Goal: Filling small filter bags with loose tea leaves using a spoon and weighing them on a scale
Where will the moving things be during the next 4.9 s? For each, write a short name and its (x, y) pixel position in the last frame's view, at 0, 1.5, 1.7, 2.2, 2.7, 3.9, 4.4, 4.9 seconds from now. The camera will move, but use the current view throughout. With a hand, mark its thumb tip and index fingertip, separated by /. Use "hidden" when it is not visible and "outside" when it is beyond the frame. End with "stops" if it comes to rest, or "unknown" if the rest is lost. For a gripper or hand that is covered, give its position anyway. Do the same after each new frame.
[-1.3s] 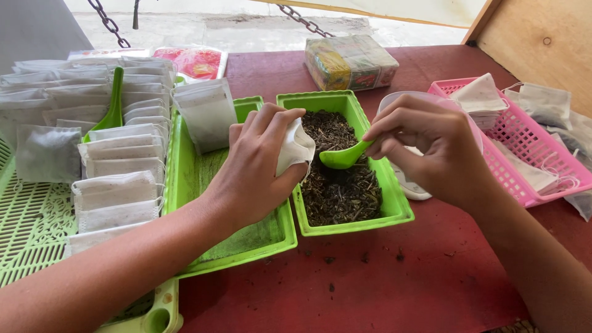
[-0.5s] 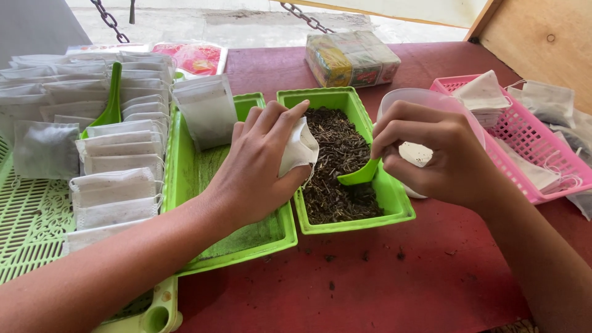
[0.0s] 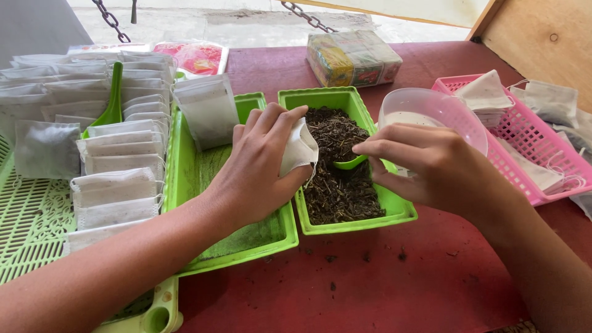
green plastic spoon: (357, 161) (347, 131) (348, 133) (347, 148) (341, 146) (332, 131) (346, 115) (343, 175)
white drawstring filter bag: (300, 150) (293, 145) (292, 145) (292, 148) (295, 154) (285, 140) (283, 129) (299, 152)
left hand: (309, 171)/(307, 112) (305, 164)/(297, 118) (304, 163)/(296, 121) (302, 166)/(301, 130) (310, 176)/(308, 138) (317, 148)/(313, 122) (291, 148)/(306, 101) (319, 136)/(311, 136)
right hand: (368, 162)/(355, 154) (385, 129)/(389, 127) (388, 131)/(394, 126) (387, 143)/(392, 141) (365, 155)/(363, 157) (364, 151)/(378, 157) (370, 130)/(388, 146) (356, 151)/(357, 131)

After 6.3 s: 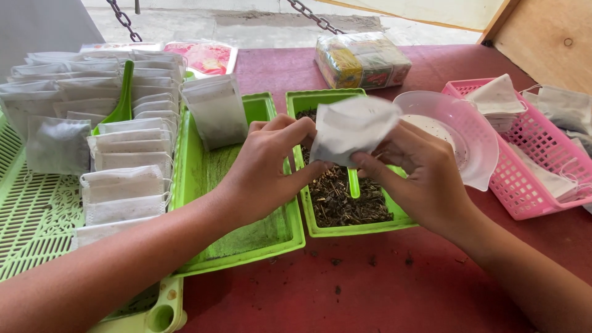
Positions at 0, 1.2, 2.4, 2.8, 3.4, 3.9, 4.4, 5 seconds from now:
white drawstring filter bag: (352, 131) (345, 139) (339, 148) (343, 147) (348, 140) (347, 144) (345, 149) (346, 154)
left hand: (329, 167)/(312, 150) (333, 173)/(333, 160) (335, 165)/(311, 174) (338, 165)/(334, 157) (339, 170)/(325, 148) (342, 181)/(324, 155) (336, 164)/(323, 161) (336, 161)/(319, 163)
right hand: (355, 161)/(355, 138) (353, 171)/(353, 154) (354, 169)/(364, 165) (356, 164)/(373, 167) (365, 155)/(378, 156) (363, 158)/(375, 157) (360, 163)/(374, 163) (354, 167)/(361, 161)

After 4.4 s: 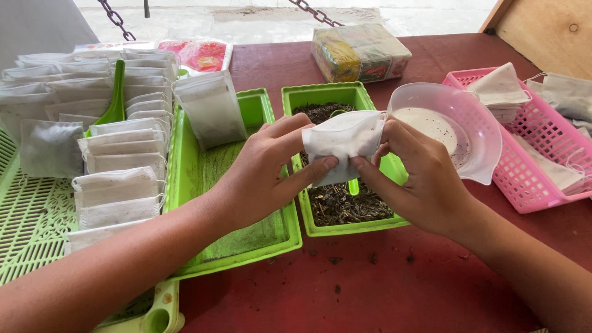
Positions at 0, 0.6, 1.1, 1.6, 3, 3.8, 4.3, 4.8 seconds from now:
white drawstring filter bag: (342, 145) (342, 150) (342, 155) (347, 145) (346, 122) (346, 124) (355, 117) (343, 125)
left hand: (332, 161)/(319, 158) (332, 158)/(315, 160) (338, 168)/(324, 150) (334, 164)/(321, 142) (334, 164)/(335, 145) (334, 171)/(330, 163) (332, 164)/(318, 167) (338, 172)/(331, 157)
right hand: (358, 159)/(373, 159) (352, 164)/(359, 158) (355, 157)/(362, 156) (355, 161)/(350, 141) (359, 158)/(357, 167) (356, 163)/(357, 154) (358, 162)/(355, 150) (355, 167)/(353, 157)

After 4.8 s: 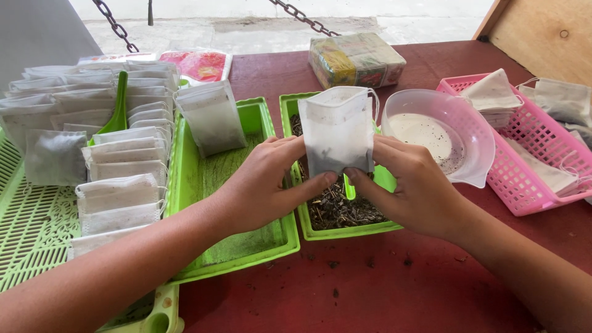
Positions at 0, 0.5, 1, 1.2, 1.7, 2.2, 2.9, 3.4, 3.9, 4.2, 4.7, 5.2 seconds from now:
white drawstring filter bag: (338, 131) (342, 140) (344, 136) (349, 143) (344, 158) (344, 164) (346, 167) (345, 150) (342, 150) (340, 148) (336, 150) (342, 146)
left hand: (333, 177)/(327, 163) (331, 179)/(319, 173) (329, 169)/(317, 158) (329, 169)/(303, 165) (327, 163)/(312, 166) (328, 166)/(322, 163) (328, 167)/(328, 166) (323, 153)/(297, 161) (321, 153)/(304, 161) (320, 154)/(306, 152) (318, 153)/(286, 157) (318, 156)/(300, 154)
right hand: (350, 172)/(348, 162) (341, 183)/(358, 176) (344, 181)/(354, 167) (352, 166)/(343, 142) (345, 176)/(341, 154) (343, 177)/(351, 162) (341, 178)/(352, 174) (349, 169)/(341, 145) (349, 167)/(341, 149) (352, 164)/(345, 148) (343, 172)/(339, 153) (346, 171)/(342, 151)

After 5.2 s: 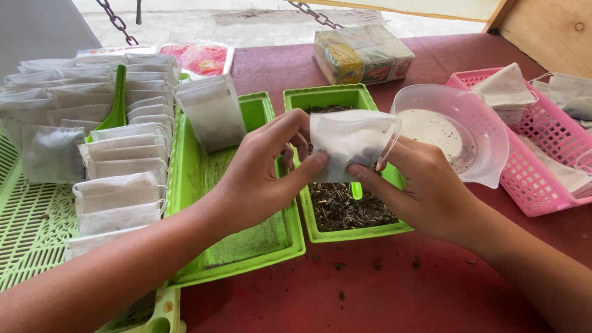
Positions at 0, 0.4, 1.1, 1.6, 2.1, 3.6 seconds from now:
white drawstring filter bag: (351, 144) (341, 151) (339, 162) (337, 165) (337, 166) (331, 186)
left hand: (326, 155)/(307, 153) (333, 162)/(325, 155) (328, 167)/(331, 156) (324, 160)/(321, 163) (330, 159)/(324, 165) (318, 180)/(328, 182)
right hand: (355, 171)/(351, 150) (352, 176)/(351, 159) (352, 176)/(347, 159) (355, 169)/(366, 172) (355, 170)/(360, 170) (358, 186)/(347, 176)

